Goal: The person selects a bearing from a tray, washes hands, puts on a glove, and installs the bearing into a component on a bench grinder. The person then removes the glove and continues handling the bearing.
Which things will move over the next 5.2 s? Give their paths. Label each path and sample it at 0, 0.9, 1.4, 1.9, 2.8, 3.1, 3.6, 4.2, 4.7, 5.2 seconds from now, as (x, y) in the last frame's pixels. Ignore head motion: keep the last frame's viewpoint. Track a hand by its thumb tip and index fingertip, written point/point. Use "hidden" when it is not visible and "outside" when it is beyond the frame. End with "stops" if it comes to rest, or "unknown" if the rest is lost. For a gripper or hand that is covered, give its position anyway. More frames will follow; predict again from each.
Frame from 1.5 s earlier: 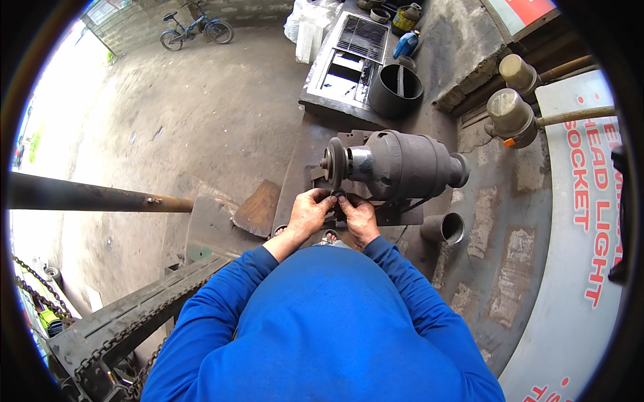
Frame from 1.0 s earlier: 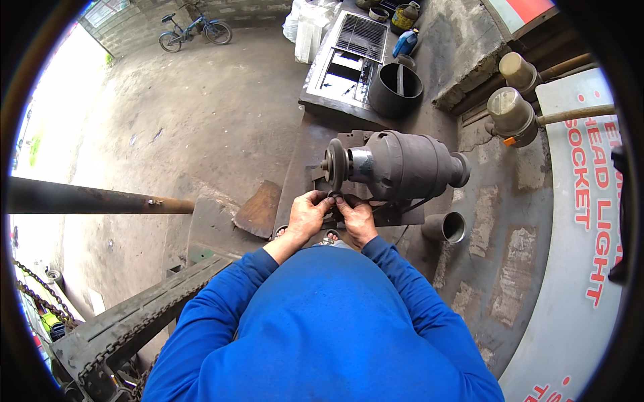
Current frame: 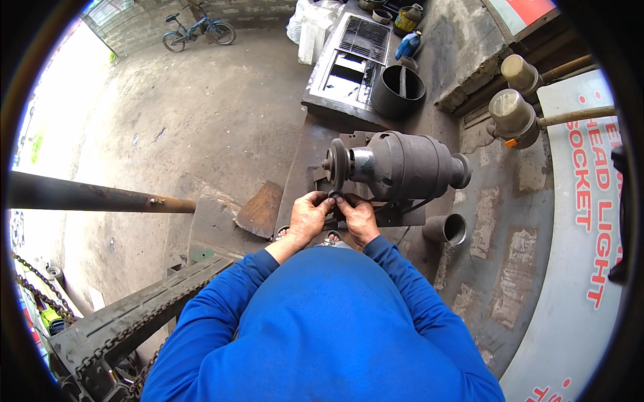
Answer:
right hand: (338, 198)/(332, 198) (335, 197)/(330, 196) (338, 198)/(333, 197) (335, 197)/(330, 197) (333, 197)/(329, 198) (332, 197)/(328, 198) (342, 204)/(345, 195) (338, 199)/(333, 197) (333, 198)/(328, 197) (331, 195)/(325, 195)

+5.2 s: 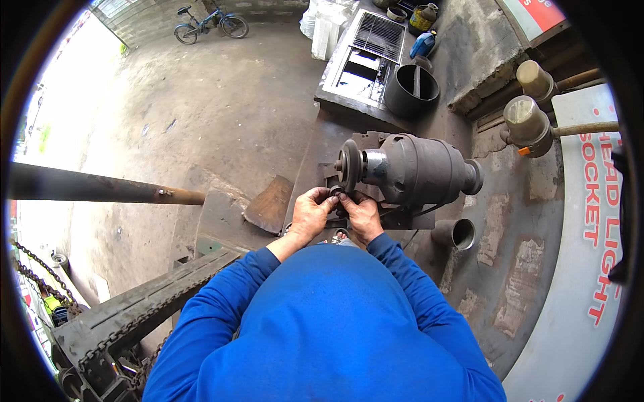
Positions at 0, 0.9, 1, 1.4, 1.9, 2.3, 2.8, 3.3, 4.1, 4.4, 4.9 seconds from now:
small metal ring bearing: (337, 192) (350, 204) (350, 203) (345, 195) (345, 195) (344, 195) (343, 200) (358, 200) (348, 201) (343, 197) (342, 197)
left hand: (337, 198)/(336, 194) (347, 212)/(345, 206) (347, 211)/(346, 206) (342, 200)/(341, 198) (342, 200)/(340, 197) unknown
right hand: (341, 196)/(336, 195) (353, 210)/(354, 203) (353, 209)/(352, 204) (349, 200)/(343, 198) (347, 200)/(342, 197) (347, 199)/(342, 196) (351, 203)/(348, 202) (361, 202)/(356, 199) (350, 205)/(348, 202) (347, 202)/(342, 198) (345, 201)/(341, 198)

